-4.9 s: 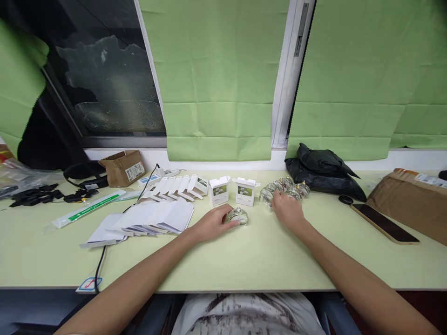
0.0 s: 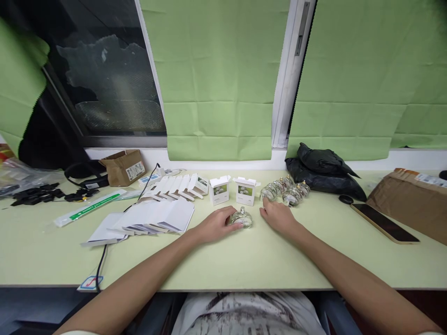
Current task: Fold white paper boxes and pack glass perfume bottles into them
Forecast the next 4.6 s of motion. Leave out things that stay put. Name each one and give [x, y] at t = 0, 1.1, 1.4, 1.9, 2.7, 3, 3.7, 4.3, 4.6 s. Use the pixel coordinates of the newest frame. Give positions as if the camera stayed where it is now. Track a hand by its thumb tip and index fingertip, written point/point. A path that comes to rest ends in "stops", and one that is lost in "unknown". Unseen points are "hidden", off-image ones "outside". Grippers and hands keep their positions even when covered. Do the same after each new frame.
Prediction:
left hand: [242, 225]/[233, 224] [243, 224]/[238, 221] [243, 225]/[237, 222] [243, 225]/[239, 221] stops
right hand: [263, 208]/[265, 207] [247, 210]/[241, 202] [247, 212]/[237, 202] [246, 213]/[240, 206] stops

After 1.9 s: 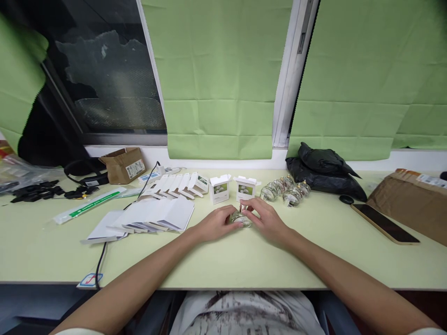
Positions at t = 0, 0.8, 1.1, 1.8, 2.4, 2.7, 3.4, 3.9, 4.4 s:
round glass perfume bottle: [242, 220] [241, 220] [241, 220] [241, 220] [241, 220] [241, 220] [241, 219] [240, 219] [246, 209]
shiny perfume bottle cap: [242, 207] [242, 208] [243, 209] [242, 208] [242, 208] [243, 209] [243, 209] [242, 209] [252, 201]
left hand: [243, 224]/[239, 220] [243, 224]/[239, 220] [243, 224]/[239, 221] [244, 224]/[240, 219] [244, 223]/[239, 220] [243, 228]/[240, 217] [218, 191]/[209, 176] [214, 190]/[212, 179] [215, 194]/[222, 189]
right hand: [246, 212]/[240, 205] [246, 212]/[239, 206] [246, 213]/[239, 207] [245, 214]/[239, 207] [245, 214]/[239, 208] [245, 215]/[240, 208] [244, 217]/[240, 202] [243, 218]/[243, 213] [251, 208]/[252, 204]

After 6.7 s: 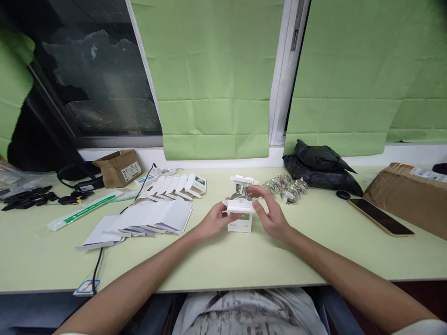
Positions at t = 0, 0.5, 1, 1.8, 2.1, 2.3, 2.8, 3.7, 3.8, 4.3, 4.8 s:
right hand: [255, 203]/[251, 187] [251, 208]/[244, 186] [251, 207]/[242, 190] [251, 208]/[241, 194] [251, 207]/[240, 196] [250, 208]/[241, 198] [251, 205]/[240, 199] [253, 200]/[240, 203] stops

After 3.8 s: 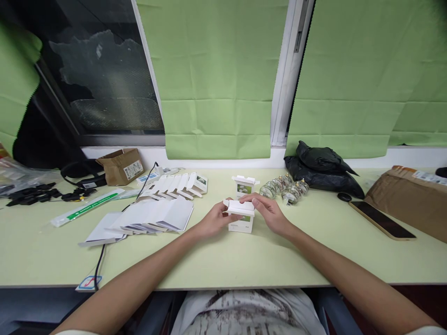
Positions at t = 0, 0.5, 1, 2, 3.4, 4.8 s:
left hand: [243, 217]/[240, 214] [243, 217]/[240, 214] [242, 217]/[239, 214] [239, 210]/[238, 204] [232, 208]/[234, 203] [241, 217]/[240, 197]
right hand: [254, 200]/[241, 203] [253, 201]/[240, 204] [253, 203]/[240, 204] [252, 202]/[245, 194] [255, 204]/[245, 203] [251, 206]/[242, 201]

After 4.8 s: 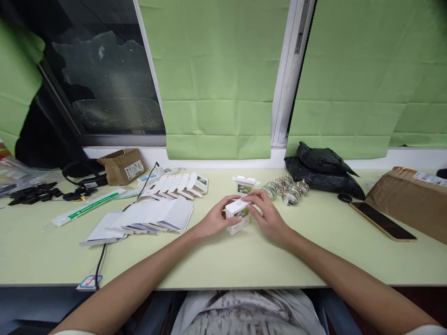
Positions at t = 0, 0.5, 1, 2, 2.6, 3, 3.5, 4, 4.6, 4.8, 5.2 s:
left hand: [241, 217]/[240, 198] [246, 230]/[244, 203] [248, 230]/[246, 206] [249, 234]/[248, 208] [248, 234]/[247, 207] [247, 231]/[246, 204] [246, 231]/[246, 205] [248, 231]/[246, 204] [246, 227]/[248, 204] [242, 219]/[246, 202] [238, 217]/[246, 207]
right hand: [251, 206]/[242, 201] [250, 206]/[250, 208] [247, 201]/[250, 203] [247, 210]/[246, 206] [246, 208]/[245, 207] [246, 211]/[243, 204] [246, 211]/[243, 205] [246, 208]/[243, 205] [248, 206]/[245, 204] [250, 201]/[249, 205] [252, 198]/[256, 205]

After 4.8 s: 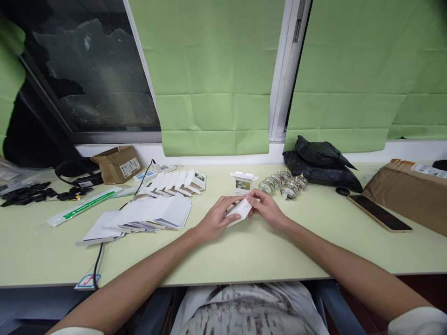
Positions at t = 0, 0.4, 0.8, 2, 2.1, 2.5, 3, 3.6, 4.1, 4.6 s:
white paper box with green picture: [240, 211] [242, 208] [243, 208] [236, 205] [237, 206] [236, 206] [219, 194] [224, 172] stops
left hand: [241, 215]/[244, 197] [236, 213]/[244, 203] [238, 215]/[242, 203] [236, 209]/[231, 194] [235, 209]/[232, 199] [235, 204]/[234, 196] [215, 192]/[217, 186] [222, 170]/[224, 168] [223, 170]/[228, 160] [229, 172]/[231, 166]
right hand: [248, 197]/[247, 201] [250, 194]/[255, 201] [249, 193]/[256, 201] [244, 210]/[242, 192] [244, 211]/[242, 191] [242, 211]/[241, 203] [242, 217]/[241, 208] [242, 217]/[240, 209] [244, 215]/[243, 212] [252, 202]/[252, 204]

